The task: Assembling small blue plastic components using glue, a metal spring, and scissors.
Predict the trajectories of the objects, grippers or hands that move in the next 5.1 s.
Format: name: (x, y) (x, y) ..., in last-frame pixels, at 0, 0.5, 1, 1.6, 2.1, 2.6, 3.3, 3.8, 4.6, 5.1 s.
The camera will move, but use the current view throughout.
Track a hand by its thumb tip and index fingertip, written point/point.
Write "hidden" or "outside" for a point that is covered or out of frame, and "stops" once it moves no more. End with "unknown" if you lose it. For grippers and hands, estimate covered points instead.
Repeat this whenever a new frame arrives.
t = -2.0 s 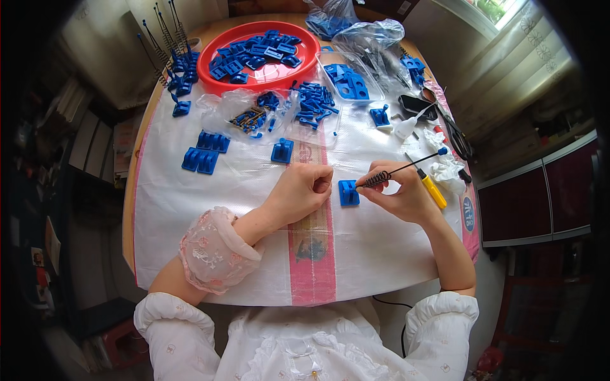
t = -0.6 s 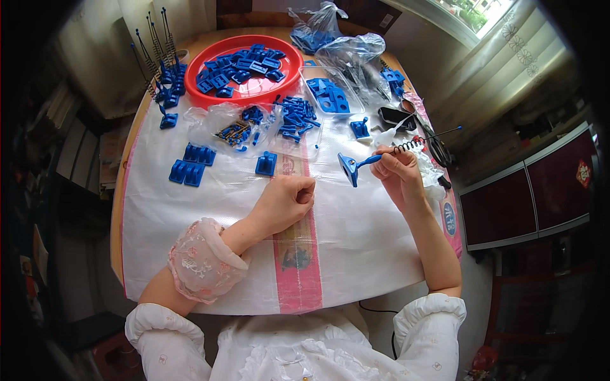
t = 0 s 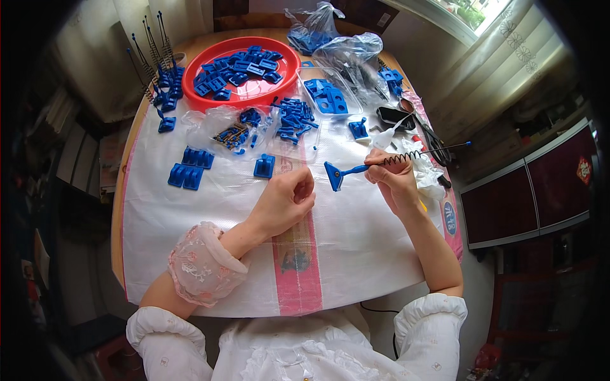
spring antenna with blue plastic base and tip: (393, 159) (383, 167) (380, 163) (383, 173) (385, 183) (383, 181) (386, 183) (383, 185) (384, 170) (383, 160)
left hand: (314, 196)/(309, 190) (329, 199)/(334, 167) (326, 187)/(333, 172) (322, 179)/(334, 175) (325, 187)/(337, 181) (330, 194)/(334, 178) (331, 205)/(333, 174) (326, 201)/(328, 170) (320, 180)/(326, 164) (320, 178)/(331, 175)
right hand: (367, 172)/(365, 161) (359, 180)/(355, 169) (356, 177)/(352, 169) (355, 184)/(353, 176) (353, 195)/(350, 187) (354, 194)/(360, 186) (356, 197)/(362, 181) (356, 195)/(361, 181) (359, 186)/(366, 177) (369, 170)/(367, 163)

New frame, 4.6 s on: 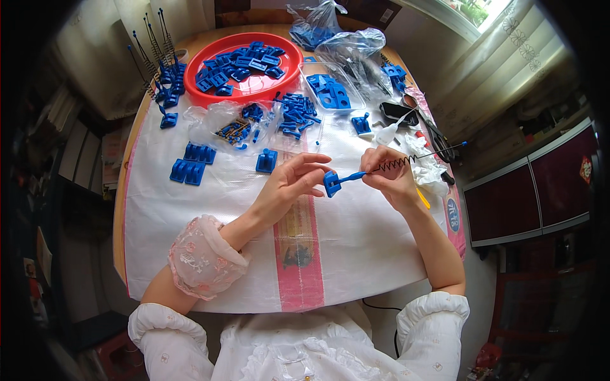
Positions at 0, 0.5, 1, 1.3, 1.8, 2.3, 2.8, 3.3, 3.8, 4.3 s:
spring antenna with blue plastic base and tip: (387, 166) (386, 155) (380, 170) (371, 183) (379, 184) (380, 188) (378, 185) (372, 186) (347, 172) (336, 175)
left hand: (323, 175)/(329, 159) (322, 173)/(334, 170) (331, 202)/(342, 177) (331, 214)/(341, 173) (333, 208)/(337, 167) (327, 186)/(334, 168) (330, 197)/(338, 181) (333, 197)/(335, 171) (330, 203)/(330, 187) (327, 202)/(325, 185)
right hand: (362, 181)/(369, 172) (372, 165)/(370, 158) (358, 183)/(355, 168) (354, 192)/(348, 178) (357, 191)/(354, 178) (357, 192)/(359, 182) (355, 192)/(355, 181) (352, 189)/(358, 179) (334, 183)/(339, 181) (329, 188)/(331, 183)

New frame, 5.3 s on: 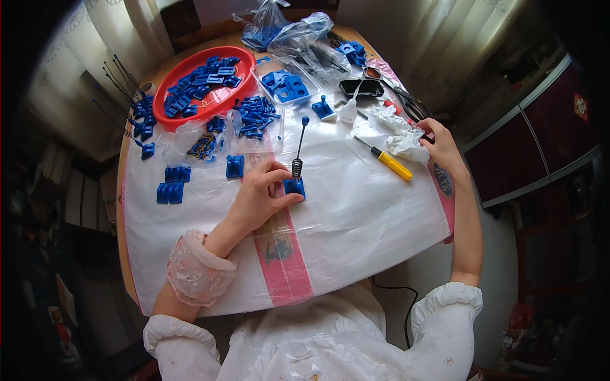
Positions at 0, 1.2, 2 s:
small knife with black handle: (424, 137) (346, 161) (340, 178)
right hand: (422, 140)/(420, 126) (357, 160)/(355, 153) (352, 177)/(343, 170)

